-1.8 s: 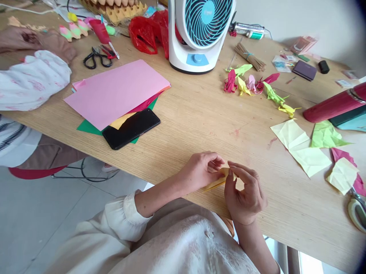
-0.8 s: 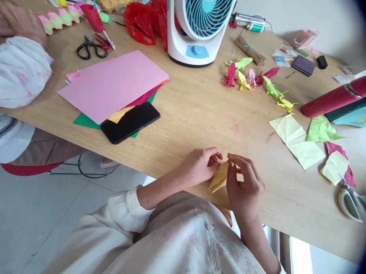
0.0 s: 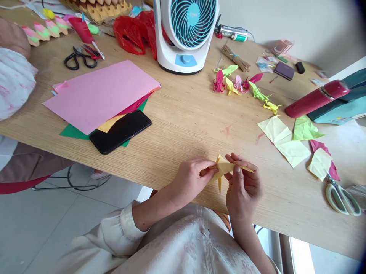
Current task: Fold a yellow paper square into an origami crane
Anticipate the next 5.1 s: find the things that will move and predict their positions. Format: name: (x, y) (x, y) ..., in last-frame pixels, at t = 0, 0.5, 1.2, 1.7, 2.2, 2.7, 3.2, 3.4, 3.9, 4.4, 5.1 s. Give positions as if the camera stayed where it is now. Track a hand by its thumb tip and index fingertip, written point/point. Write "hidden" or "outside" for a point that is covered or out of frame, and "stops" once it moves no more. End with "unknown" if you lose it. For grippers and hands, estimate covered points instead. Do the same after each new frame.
partly folded yellow origami paper: (224, 168) (224, 163) (219, 163) (220, 162) (221, 168) (219, 170) (219, 178) (219, 180) (210, 181) (211, 181) (218, 186)
left hand: (216, 169)/(220, 170) (220, 171)/(220, 163) (217, 170)/(217, 158) (218, 168)/(217, 160) (221, 174)/(224, 161) (222, 168)/(222, 166) (225, 171)/(219, 169) (223, 171)/(217, 170) (203, 168)/(204, 172) (208, 174)/(205, 177) (214, 184)/(213, 187)
right hand: (237, 167)/(235, 165) (237, 166)/(235, 164) (233, 163)/(230, 161) (232, 162)/(229, 160) (234, 165)/(231, 162) (228, 167)/(225, 162) (225, 170)/(222, 166) (226, 169)/(222, 166) (215, 178)/(210, 172) (216, 190)/(210, 188) (223, 194)/(219, 189)

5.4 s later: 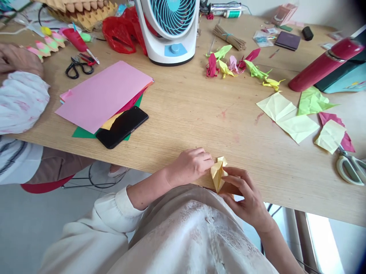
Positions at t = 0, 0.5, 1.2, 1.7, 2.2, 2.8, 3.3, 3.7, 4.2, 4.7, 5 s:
partly folded yellow origami paper: (218, 172) (219, 168) (213, 164) (215, 167) (220, 167) (225, 161) (224, 163) (225, 162) (227, 159) stops
left hand: (211, 166)/(209, 169) (210, 162)/(208, 166) (207, 160)/(208, 164) (203, 164)/(217, 160) (214, 170)/(216, 172) (220, 169)/(221, 173) (221, 169)/(224, 170) (225, 168)/(223, 168) (226, 164)/(220, 164) (228, 165)/(227, 159) (226, 162)/(232, 154)
right hand: (223, 191)/(221, 179) (224, 181)/(216, 175) (216, 182)/(215, 175) (221, 178)/(218, 175) (228, 178)/(224, 173) (236, 161)/(231, 159) (236, 158)/(232, 160) (232, 156)/(233, 159) (237, 153)/(234, 158) (243, 152)/(238, 154) (238, 158)/(236, 162)

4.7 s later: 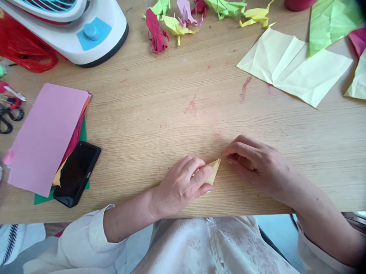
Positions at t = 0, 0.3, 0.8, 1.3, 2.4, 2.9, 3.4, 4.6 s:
partly folded yellow origami paper: (212, 171) (211, 174) (206, 171) (202, 172) (204, 182) (201, 191) (202, 197) (207, 183)
left hand: (213, 185)/(211, 175) (210, 180)/(216, 167) (211, 180)/(210, 164) (219, 178)/(211, 157) (217, 178)/(208, 175) (219, 194)/(203, 187) (220, 206)/(207, 193) (219, 194)/(208, 187)
right hand: (231, 157)/(226, 162) (227, 166)/(226, 171) (218, 177)/(214, 178) (216, 168)/(214, 169) (214, 171)/(215, 172) (218, 182)/(212, 179) (221, 189)/(219, 183) (219, 178)/(218, 178)

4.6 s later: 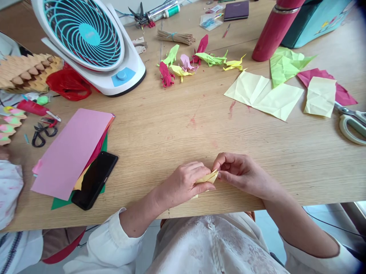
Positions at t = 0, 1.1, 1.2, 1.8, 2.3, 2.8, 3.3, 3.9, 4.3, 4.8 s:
partly folded yellow origami paper: (207, 179) (206, 182) (206, 183) (207, 182) (207, 183) (205, 176) (205, 175) (201, 179) (203, 169) (209, 165)
left hand: (217, 187)/(208, 184) (218, 189)/(210, 187) (218, 190)/(211, 188) (217, 190)/(211, 189) (217, 188)/(209, 190) (214, 180)/(207, 182) (215, 178)/(207, 178) (205, 160)/(204, 162) (196, 156)/(197, 154) (196, 157)/(196, 160)
right hand: (216, 172)/(215, 174) (217, 177)/(215, 177) (218, 177)/(216, 177) (216, 177)/(215, 177) (215, 177)/(217, 179) (213, 171)/(217, 174) (211, 173)/(214, 173) (205, 167)/(207, 169) (207, 163)/(206, 165) (208, 163)/(205, 162)

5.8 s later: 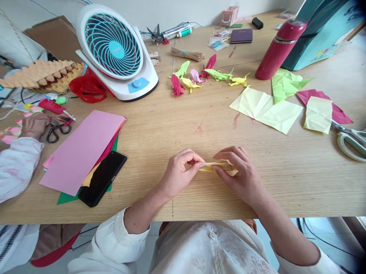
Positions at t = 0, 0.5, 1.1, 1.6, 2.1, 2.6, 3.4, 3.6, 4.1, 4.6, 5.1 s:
partly folded yellow origami paper: (216, 167) (216, 168) (214, 171) (212, 173) (212, 170) (213, 171) (219, 167) (220, 167) (214, 175) (209, 173) (213, 177)
left hand: (203, 162)/(204, 167) (203, 162)/(203, 167) (206, 166)/(207, 168) (207, 167)/(208, 171) (209, 167)/(209, 169) (210, 168)/(208, 172) (201, 163)/(199, 169) (201, 170)/(199, 175) (203, 181)/(206, 184) (201, 183)/(207, 184) (211, 187)/(212, 188)
right hand: (215, 166)/(215, 163) (219, 163)/(220, 168) (217, 168)/(214, 170) (216, 170)/(213, 171) (218, 168)/(216, 169) (218, 170)/(216, 172) (228, 161)/(228, 164) (224, 158)/(224, 162) (207, 162)/(206, 166) (216, 165)/(208, 162) (223, 190)/(212, 182)

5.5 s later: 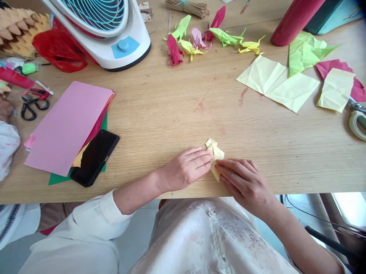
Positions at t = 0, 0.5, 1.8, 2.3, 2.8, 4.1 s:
left hand: (207, 168)/(214, 167) (201, 171)/(213, 168) (221, 190)/(223, 156) (222, 192)/(225, 159) (212, 180)/(225, 159) (228, 153)/(223, 123)
right hand: (224, 178)/(215, 170) (225, 191)/(215, 178) (221, 192)/(215, 179) (230, 194)/(225, 181) (221, 194)/(216, 180) (215, 191)/(213, 176)

